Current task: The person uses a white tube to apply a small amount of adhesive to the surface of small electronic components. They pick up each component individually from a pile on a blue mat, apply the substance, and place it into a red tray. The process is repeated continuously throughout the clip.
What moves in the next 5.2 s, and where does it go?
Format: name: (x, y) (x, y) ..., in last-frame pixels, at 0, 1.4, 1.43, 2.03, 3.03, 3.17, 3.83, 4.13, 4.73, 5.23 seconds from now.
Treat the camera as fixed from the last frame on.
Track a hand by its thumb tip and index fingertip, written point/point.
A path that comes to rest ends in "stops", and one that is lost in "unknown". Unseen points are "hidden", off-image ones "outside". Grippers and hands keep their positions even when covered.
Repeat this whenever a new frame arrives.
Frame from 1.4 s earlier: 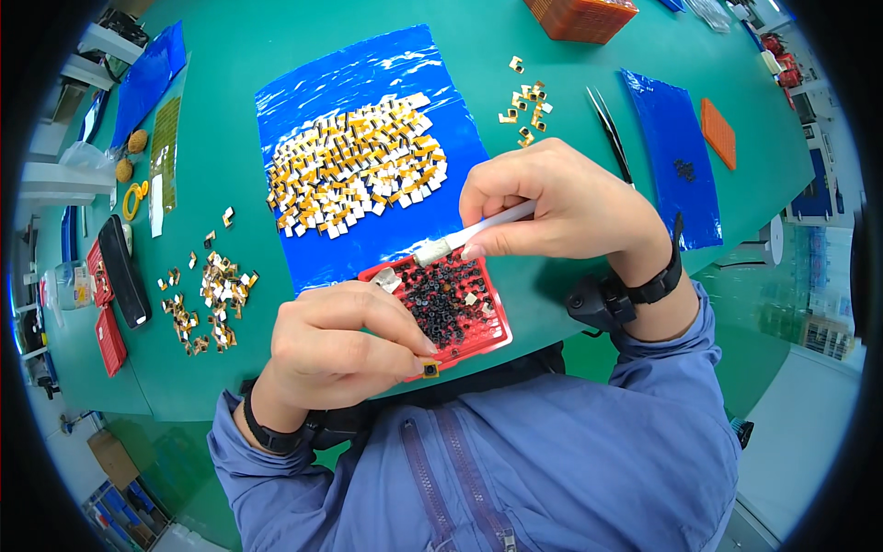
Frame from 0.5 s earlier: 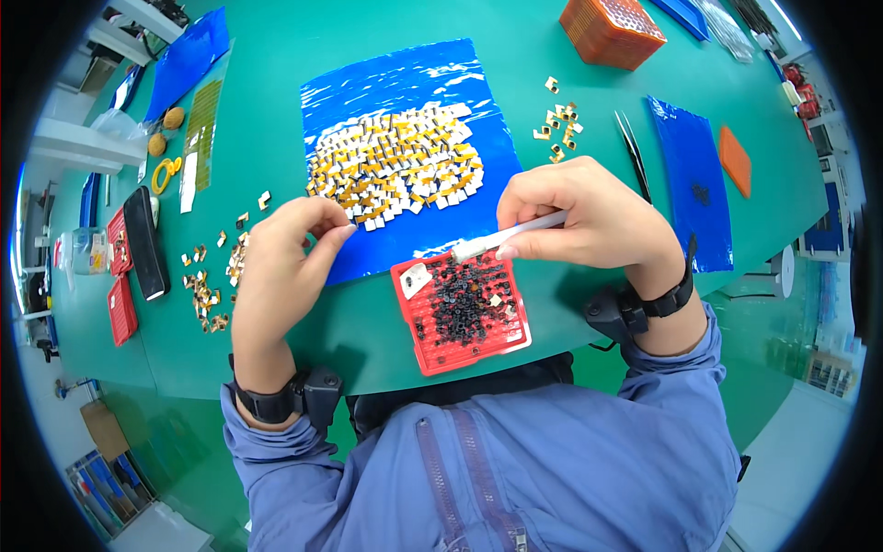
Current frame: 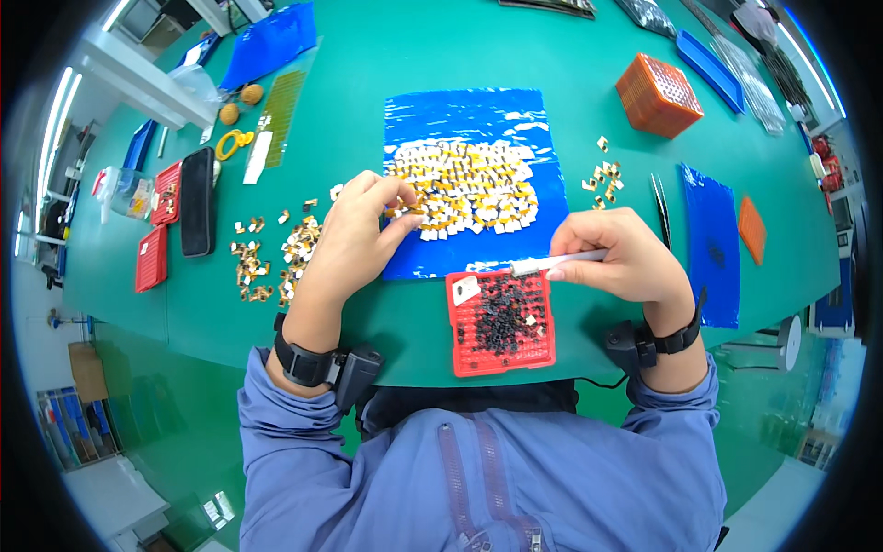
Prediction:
white tube applicator: (560, 261) (546, 281) (544, 282) (539, 276) (546, 284) (542, 289) (557, 285) (560, 254) (559, 241) (562, 244)
small gold and white component: hidden hidden hidden (492, 281) (487, 297) (488, 297) (490, 310) (424, 242) (421, 234) hidden
left hand: (413, 217)/(406, 208) (353, 214)/(353, 203) (354, 213)/(353, 202) (481, 278)/(476, 271) (478, 297)/(472, 284) (479, 299)/(474, 285) (482, 304)/(476, 293) (422, 235)/(417, 229) (408, 234)/(405, 227) (406, 214)/(403, 203)
right hand: (555, 275)/(564, 261) (544, 299)/(553, 282) (544, 298)/(552, 280) (541, 277)/(533, 274) (543, 299)/(543, 285) (542, 294)/(541, 280) (554, 301)/(555, 285) (556, 268)/(560, 255) (556, 250)/(559, 241) (558, 250)/(560, 242)

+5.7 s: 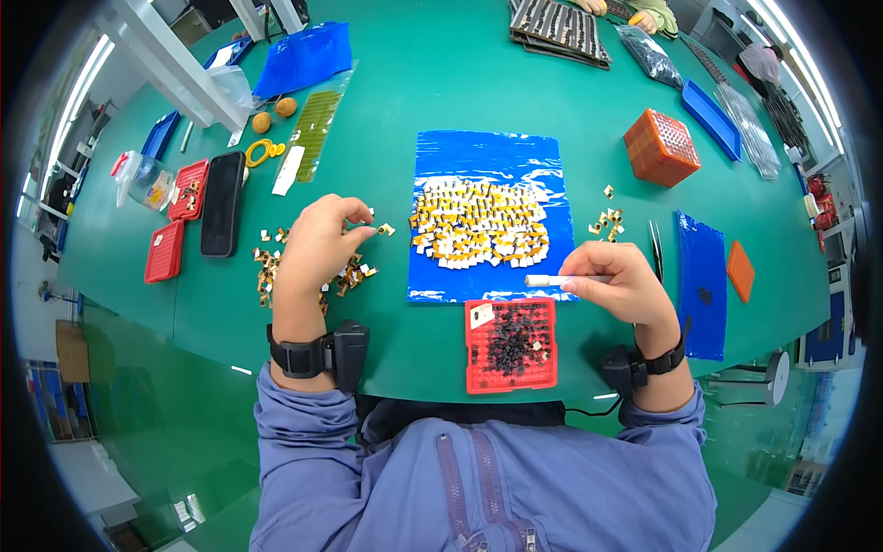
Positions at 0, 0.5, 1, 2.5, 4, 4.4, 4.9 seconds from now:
white tube applicator: (568, 280) (566, 287) (542, 303) (547, 320) (563, 296) stops
small gold and white component: (385, 229) (389, 213) (500, 300) (500, 327) (437, 259) hidden hidden
left hand: (368, 232)/(363, 221) (386, 214)/(387, 211) (486, 293)/(490, 300) (493, 323)/(489, 322) (428, 259)/(425, 252) (369, 215)/(362, 207) (330, 235)/(321, 231)
right hand: (565, 286)/(567, 279) (562, 292)/(563, 283) (546, 306)/(536, 307) (547, 322)/(545, 321) (557, 309)/(564, 295) stops

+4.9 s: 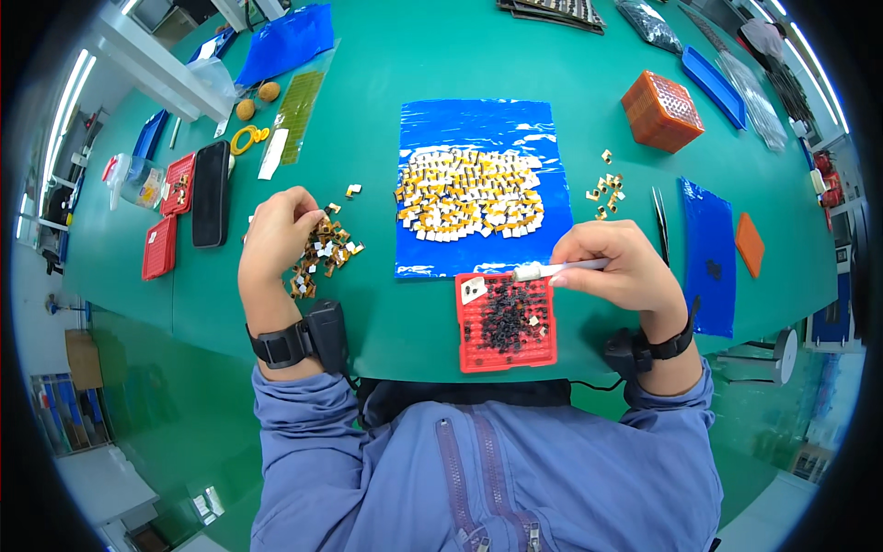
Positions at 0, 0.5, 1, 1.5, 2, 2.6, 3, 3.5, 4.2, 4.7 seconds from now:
white tube applicator: (561, 268) (541, 280) (530, 284) (533, 283) (534, 288) (531, 296) (553, 273) stops
small gold and white component: (324, 215) (447, 266) (482, 279) (482, 287) (482, 290) (486, 303) (484, 291) (476, 300) stops
small gold and white component: hidden (444, 287) (443, 326) stops
left hand: (318, 215)/(309, 212) (445, 251)/(444, 250) (471, 269)/(473, 264) (475, 289)/(470, 279) (477, 293)/(471, 283) (481, 303)/(478, 296) (476, 293)/(475, 286) (464, 301)/(468, 297) stops
right hand: (557, 284)/(562, 266) (537, 298)/(537, 284) (535, 278)/(525, 285) (529, 298)/(525, 288) (533, 299)/(531, 289) (534, 307)/(540, 304) (545, 295)/(558, 276) stops

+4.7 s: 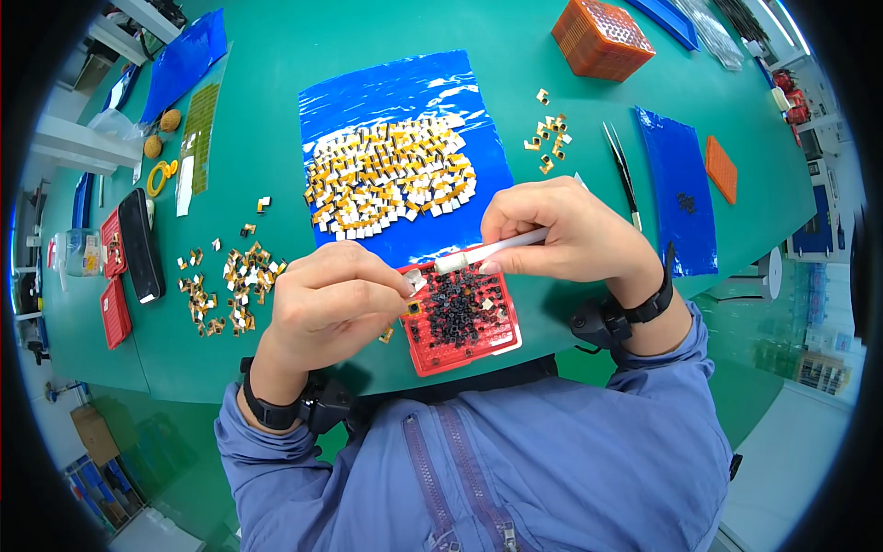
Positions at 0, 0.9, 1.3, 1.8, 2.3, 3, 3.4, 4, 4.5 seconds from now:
white tube applicator: (493, 250) (493, 253) (495, 252) (469, 290) (557, 131) (560, 129) (477, 270) stops
small gold and white component: (413, 306) (413, 347) (415, 345) hidden hidden hidden hidden hidden hidden
left hand: (401, 309)/(399, 306) (398, 340)/(389, 346) (403, 337)/(395, 343) (426, 290)/(426, 277) (398, 331)/(401, 317) (396, 296)/(397, 288) (402, 295)/(392, 283) (411, 301)/(403, 290) (409, 296)/(401, 287)
right hand: (487, 274)/(502, 250) (488, 272)/(505, 248) (491, 273)/(501, 248) (466, 290)/(457, 276) (557, 139)/(560, 133) (548, 140)/(558, 139) (482, 273)/(477, 272) (477, 287)/(478, 281) (471, 296)/(476, 283)

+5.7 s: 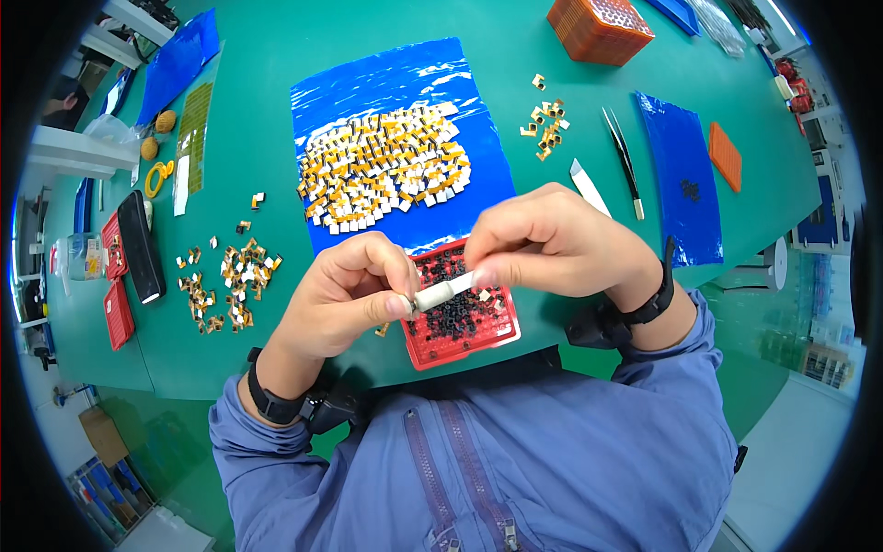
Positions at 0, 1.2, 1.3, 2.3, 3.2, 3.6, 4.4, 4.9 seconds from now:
white tube applicator: (475, 277) (492, 240) (492, 240) (491, 233) (492, 230) (491, 232) (462, 258) (469, 260)
small gold and white component: (382, 330) (382, 330) (382, 330) (382, 330) (381, 326) (388, 314) (403, 281) (405, 285)
small gold and white component: (414, 305) (422, 327) (422, 327) (327, 216) hidden hidden hidden hidden
left hand: (403, 303)/(395, 294) (419, 344)/(407, 319) (419, 344)/(407, 319) (319, 223)/(312, 219) (372, 325)/(376, 314) (378, 316)/(379, 309) (389, 273)/(399, 263) (395, 281)/(388, 270)
right hand: (479, 279)/(482, 270) (487, 264)/(499, 240) (487, 263)/(499, 239) (486, 252)/(507, 233) (489, 252)/(502, 230) (487, 253)/(504, 232) (464, 261)/(466, 264) (466, 271)/(475, 263)

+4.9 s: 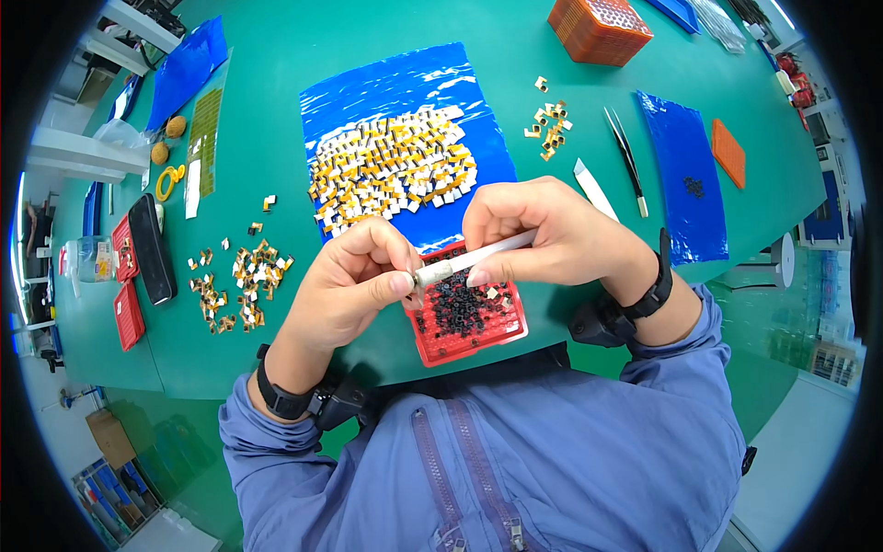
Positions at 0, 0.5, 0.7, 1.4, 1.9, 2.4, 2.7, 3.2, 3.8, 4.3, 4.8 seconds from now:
white tube applicator: (476, 257) (479, 257) (483, 259) (498, 220) (495, 214) (503, 210) (503, 211) (503, 211) (498, 225) (474, 259) (476, 247)
small gold and white component: (414, 280) (416, 283) (421, 286) (391, 228) (412, 211) hidden hidden hidden hidden hidden hidden
small gold and white component: hidden hidden hidden hidden hidden hidden hidden (287, 242) (278, 216) (403, 259) (412, 266)
left hand: (404, 278)/(397, 267) (405, 283)/(398, 272) (408, 288)/(401, 277) (377, 226)/(375, 220) (400, 218)/(397, 209) (384, 202)/(378, 187) (257, 228)/(246, 217) (279, 259)/(273, 242) (281, 227)/(276, 218) (396, 266)/(411, 242) (387, 262)/(388, 256)
right hand: (473, 268)/(482, 260) (477, 270)/(482, 257) (478, 272)/(481, 260) (493, 239)/(504, 217) (489, 225)/(503, 211) (500, 220)/(505, 207) (500, 222)/(505, 209) (501, 222)/(506, 209) (494, 245)/(499, 225) (478, 267)/(473, 261) (472, 264)/(478, 255)

